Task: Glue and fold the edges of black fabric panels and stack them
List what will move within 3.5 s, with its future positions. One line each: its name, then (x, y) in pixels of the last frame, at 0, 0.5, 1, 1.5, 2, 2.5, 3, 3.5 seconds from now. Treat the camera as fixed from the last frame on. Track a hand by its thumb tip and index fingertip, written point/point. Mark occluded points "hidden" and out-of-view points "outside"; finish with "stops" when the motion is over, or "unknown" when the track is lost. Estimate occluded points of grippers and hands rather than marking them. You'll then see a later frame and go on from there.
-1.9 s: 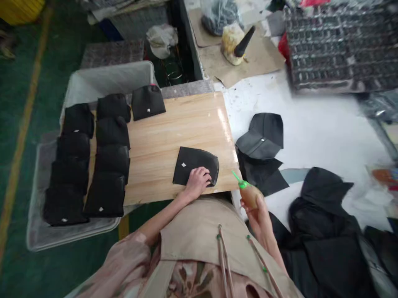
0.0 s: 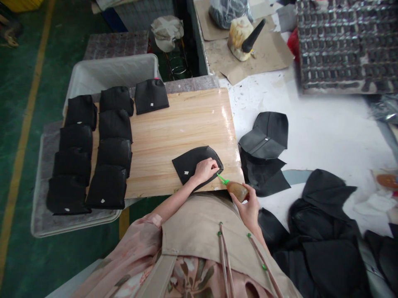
glue bottle with green nozzle: (236, 190) (232, 192) (227, 194) (222, 195) (219, 196) (216, 195) (212, 196) (208, 195)
left hand: (218, 168)/(217, 171) (217, 169)/(216, 170) (218, 169)/(217, 169) (219, 169)/(217, 170) (217, 171)/(216, 169) (202, 177)/(202, 171) stops
right hand: (232, 193)/(243, 184) (229, 196)/(238, 187) (224, 199)/(232, 188) (221, 199)/(226, 188) (217, 200)/(222, 188) (214, 201)/(218, 187) (212, 200)/(214, 188) (208, 200)/(208, 187)

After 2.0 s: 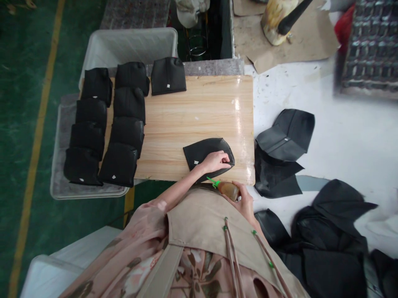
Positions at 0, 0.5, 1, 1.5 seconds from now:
glue bottle with green nozzle: (228, 190) (224, 190) (221, 190) (216, 188)
left hand: (229, 166)/(227, 163) (212, 169)/(213, 163) stops
right hand: (225, 194)/(232, 183) (222, 195)/(228, 182) (220, 194)/(223, 182) (216, 193)/(218, 181)

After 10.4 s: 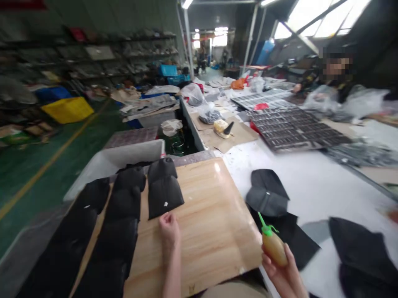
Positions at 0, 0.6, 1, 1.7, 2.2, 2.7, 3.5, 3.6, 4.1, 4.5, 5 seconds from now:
glue bottle with green nozzle: (274, 247) (323, 271) (332, 265) (288, 249) (293, 254) (296, 255) (273, 240) (269, 236) (258, 221) (255, 219) (253, 219)
black fabric panel: (268, 194) (278, 190) (273, 188) (230, 226) (229, 221) (238, 228) (225, 234) (224, 234) stops
left hand: (174, 213)/(172, 213) (262, 208)/(268, 208) (245, 190)/(242, 184) (217, 251)/(217, 256) (232, 224)/(235, 214) (234, 213)/(234, 217) (229, 213)/(228, 210) (232, 220)/(231, 213) stops
right hand: (281, 246)/(271, 241) (336, 272)/(315, 261) (349, 269)/(321, 256) (299, 248)/(282, 241) (303, 253)/(287, 246) (307, 254)/(291, 247) (279, 239)/(274, 235) (272, 235)/(272, 231) (254, 224)/(262, 215) (252, 221)/(258, 211) (251, 220)/(255, 210)

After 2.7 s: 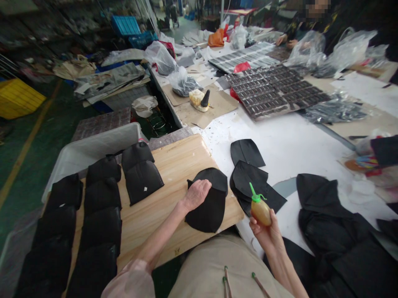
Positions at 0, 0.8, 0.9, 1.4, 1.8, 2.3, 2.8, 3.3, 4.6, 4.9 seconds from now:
glue bottle with green nozzle: (261, 211) (242, 203) (239, 201) (231, 189) (228, 188) (226, 188) (228, 192) (230, 198) (236, 215) (236, 215)
black fabric panel: (206, 201) (199, 207) (198, 207) (197, 207) stops
left hand: (208, 187)/(209, 190) (207, 186)/(206, 184) (210, 192)/(209, 186) (211, 194)/(210, 184) (211, 194)/(210, 184) (211, 194)/(210, 184) (211, 194)/(210, 184) (210, 194)/(209, 184) (210, 196)/(210, 188) (216, 225)/(216, 216)
right hand: (269, 209)/(258, 205) (246, 202)/(244, 198) (240, 200)/(243, 195) (227, 193)/(236, 183) (224, 191)/(231, 180) (224, 190)/(229, 180) (225, 194)/(230, 184) (226, 201)/(233, 190) (232, 218)/(238, 205) (233, 218)/(239, 206)

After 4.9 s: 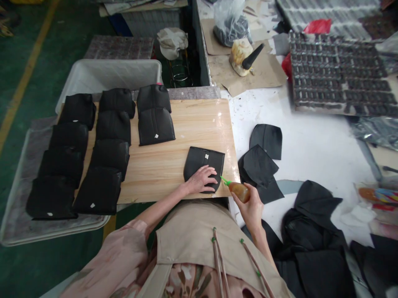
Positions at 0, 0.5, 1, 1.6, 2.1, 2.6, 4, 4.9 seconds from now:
glue bottle with green nozzle: (238, 190) (237, 197) (236, 203) (235, 204) (236, 204) (236, 204) (243, 195) (240, 195)
left hand: (215, 191)/(217, 184) (215, 190)/(215, 184) (213, 190)/(215, 183) (213, 189)/(215, 183) (212, 189)/(214, 183) (213, 189)/(215, 183) (222, 174)/(219, 169) (222, 174)/(220, 169)
right hand: (235, 192)/(244, 184) (233, 198)/(243, 190) (234, 203)/(242, 194) (232, 205)/(240, 197) (234, 208)/(241, 197) (233, 207)/(240, 197) (238, 196)/(250, 191) (236, 197)/(247, 190)

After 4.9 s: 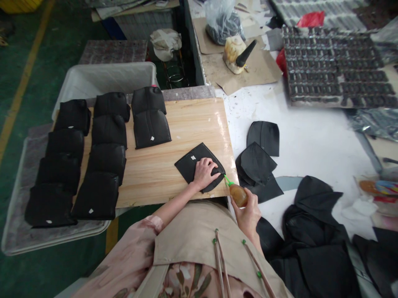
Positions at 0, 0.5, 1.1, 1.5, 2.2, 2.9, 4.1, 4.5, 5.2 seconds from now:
glue bottle with green nozzle: (238, 195) (237, 196) (238, 198) (235, 201) (232, 203) (230, 204) (226, 206) stops
left hand: (220, 174)/(217, 168) (219, 174)/(217, 168) (219, 173)/(217, 168) (218, 173)/(217, 168) (207, 186)/(209, 181) (206, 189)/(209, 181) (203, 186)/(206, 187) stops
right hand: (234, 196)/(244, 188) (233, 196)/(244, 188) (234, 199)/(244, 190) (231, 202)/(242, 194) (229, 205)/(240, 195) (229, 206)/(237, 196) (223, 208)/(231, 198) stops

